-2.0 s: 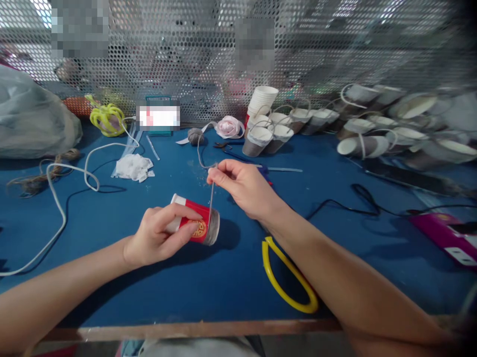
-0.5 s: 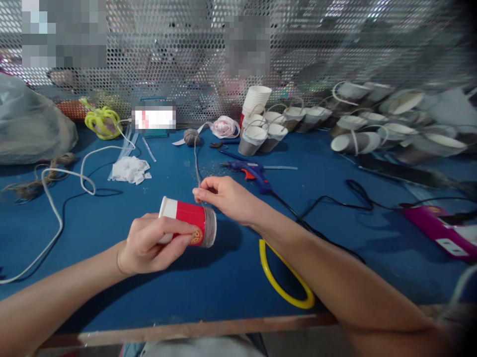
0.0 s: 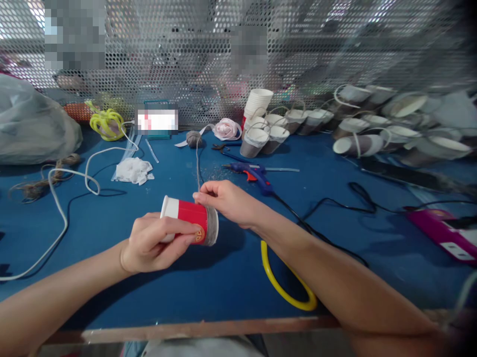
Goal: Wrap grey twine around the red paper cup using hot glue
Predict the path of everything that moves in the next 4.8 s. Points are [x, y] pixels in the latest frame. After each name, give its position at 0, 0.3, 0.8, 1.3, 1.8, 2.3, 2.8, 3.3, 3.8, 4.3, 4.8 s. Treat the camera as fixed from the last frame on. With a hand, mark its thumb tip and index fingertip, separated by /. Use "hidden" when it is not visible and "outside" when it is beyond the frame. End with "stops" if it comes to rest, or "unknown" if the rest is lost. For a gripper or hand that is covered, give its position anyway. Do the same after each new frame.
red paper cup: [190, 221] [189, 222] [180, 193] [178, 202] [188, 217] [183, 215] [179, 207] [168, 202] [168, 202] [172, 214] [178, 195]
blue hot glue gun: [253, 175] [253, 175] [253, 175] [253, 175] [253, 175] [253, 175] [253, 175] [253, 175] [251, 172] [250, 171] [254, 154]
grey twine: [200, 188] [199, 188] [193, 167] [189, 174] [183, 179] [184, 178] [184, 172] [178, 171] [178, 171] [187, 179] [189, 168]
left hand: [191, 232]/[199, 234] [190, 232]/[197, 234] [183, 207]/[186, 197] [181, 194]/[185, 181] [190, 212]/[198, 201] [183, 208]/[191, 206] [180, 199]/[185, 193] [185, 206]/[175, 168] [198, 207]/[207, 212] [174, 217]/[174, 217] [179, 181]/[182, 189]
right hand: [193, 195]/[201, 205] [191, 196]/[201, 205] [200, 173]/[203, 194] [196, 196]/[204, 202] [210, 186]/[188, 191] [207, 192]/[207, 193] [239, 161]/[235, 182] [242, 177]/[222, 214] [235, 169]/[228, 181] [256, 180]/[264, 182] [242, 167]/[247, 175]

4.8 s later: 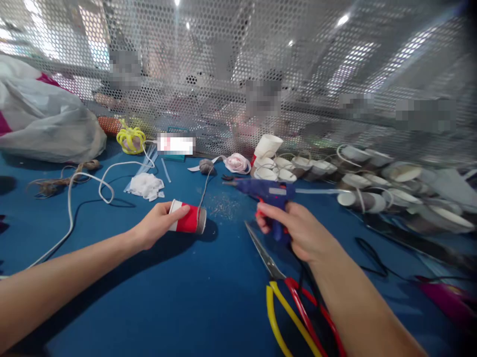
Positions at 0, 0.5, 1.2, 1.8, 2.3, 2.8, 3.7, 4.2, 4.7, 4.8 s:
red paper cup: [188, 218] [197, 235] [201, 245] [185, 221] stops
blue hot glue gun: [268, 194] [244, 214] [234, 215] [241, 233] [238, 240] [238, 244] [237, 246] [242, 242] stops
grey twine: [203, 194] [204, 209] [203, 222] [202, 201] stops
left hand: [192, 205]/[191, 213] [202, 237]/[201, 232] [214, 236]/[208, 242] [193, 215]/[187, 223] [194, 214]/[191, 221] [194, 214]/[191, 221] [193, 215]/[191, 220] [194, 219]/[191, 224] stops
right hand: [255, 205]/[258, 213] [233, 221]/[226, 219] [224, 225]/[217, 219] [227, 240]/[244, 265] [229, 244]/[233, 252] [226, 249]/[232, 256] [225, 250]/[234, 258] [229, 243]/[230, 253] unknown

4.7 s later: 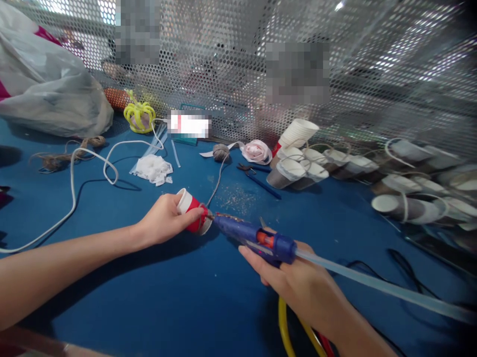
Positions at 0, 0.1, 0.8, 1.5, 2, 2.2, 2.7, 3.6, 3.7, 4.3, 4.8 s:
red paper cup: [194, 212] [193, 212] [194, 211] [194, 214] [194, 213] [193, 213] [193, 212] [196, 212] [194, 210] [195, 208] [202, 222]
blue hot glue gun: [259, 241] [259, 241] [251, 251] [258, 231] [260, 237] [260, 241] [252, 252] [282, 216] [283, 202] [265, 191] [287, 205]
grey twine: [215, 188] [215, 189] [214, 191] [215, 191] [215, 192] [216, 191] [214, 193] [214, 188] [214, 183] [214, 185] [225, 203]
left hand: [204, 211]/[199, 215] [204, 211]/[200, 214] [203, 207]/[201, 213] [201, 216]/[194, 221] [203, 213]/[197, 220] [203, 212]/[198, 217] [204, 207]/[200, 217] [202, 212]/[197, 220] [201, 211]/[197, 217] [202, 212]/[193, 221] [209, 223]/[201, 230]

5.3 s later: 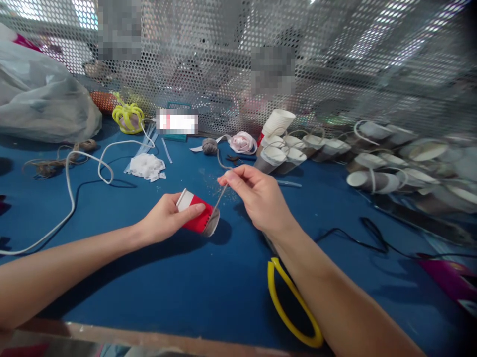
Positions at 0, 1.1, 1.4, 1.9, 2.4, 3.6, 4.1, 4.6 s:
red paper cup: [198, 214] [197, 217] [198, 218] [196, 217] [195, 214] [193, 207] [198, 213] [188, 204]
grey twine: [221, 193] [221, 195] [219, 196] [216, 194] [211, 188] [213, 180] [210, 174] [206, 178]
left hand: [205, 206]/[197, 214] [205, 210]/[200, 218] [203, 219]/[197, 228] [201, 220]/[197, 228] [200, 204]/[198, 213] [201, 199]/[204, 204] [209, 210]/[206, 215] [200, 199]/[196, 208]
right hand: [225, 172]/[223, 183] [223, 175]/[223, 186] [217, 181]/[218, 193] [211, 188]/[212, 200] [207, 191]/[213, 203] [221, 202]/[216, 198] [218, 205]/[194, 198] [259, 191]/[265, 192]

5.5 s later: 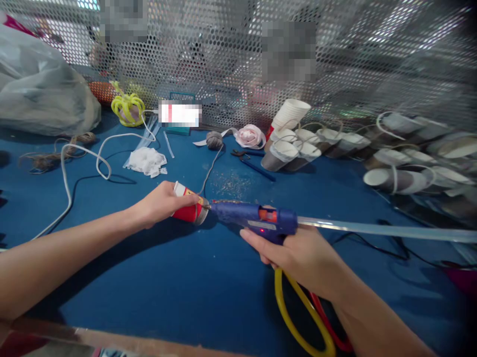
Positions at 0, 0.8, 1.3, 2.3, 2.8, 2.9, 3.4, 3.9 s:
blue hot glue gun: [261, 218] [254, 230] [257, 226] [260, 218] [261, 220] [262, 222] [261, 230] [257, 232]
left hand: [201, 197]/[199, 206] [202, 197]/[201, 204] [202, 200]/[202, 206] [202, 207]/[197, 214] [202, 207]/[196, 215] [201, 206]/[196, 214] [203, 206]/[199, 214] [204, 201]/[204, 210]
right hand: [241, 228]/[255, 247] [241, 237]/[245, 240] [244, 234]/[246, 239] [263, 233]/[242, 235] [263, 232]/[239, 232] [262, 234]/[242, 235] [253, 236]/[245, 240] [246, 235]/[253, 246]

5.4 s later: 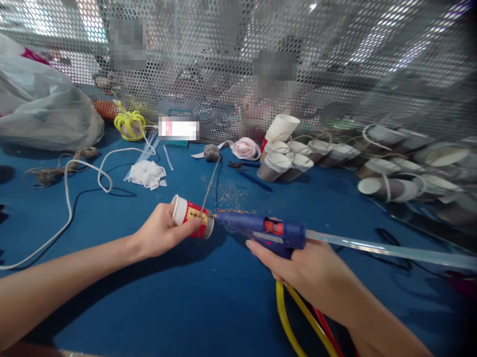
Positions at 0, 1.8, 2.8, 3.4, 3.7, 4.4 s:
red paper cup: [192, 217] [189, 214] [189, 210] [196, 214] [195, 227] [197, 239]
blue hot glue gun: [267, 231] [255, 245] [280, 191] [284, 206] stops
grey twine: [209, 186] [208, 186] [207, 186] [213, 185] [217, 199] [222, 207]
left hand: [203, 221]/[203, 226] [202, 210]/[202, 217] [200, 212]/[200, 215] [208, 218]/[206, 224] [208, 226]/[203, 233] [209, 238]/[205, 246]
right hand: [254, 244]/[265, 268] [241, 249]/[249, 262] [269, 194]/[274, 202] [223, 183]/[213, 202] [211, 189]/[211, 196] [220, 189]/[221, 200]

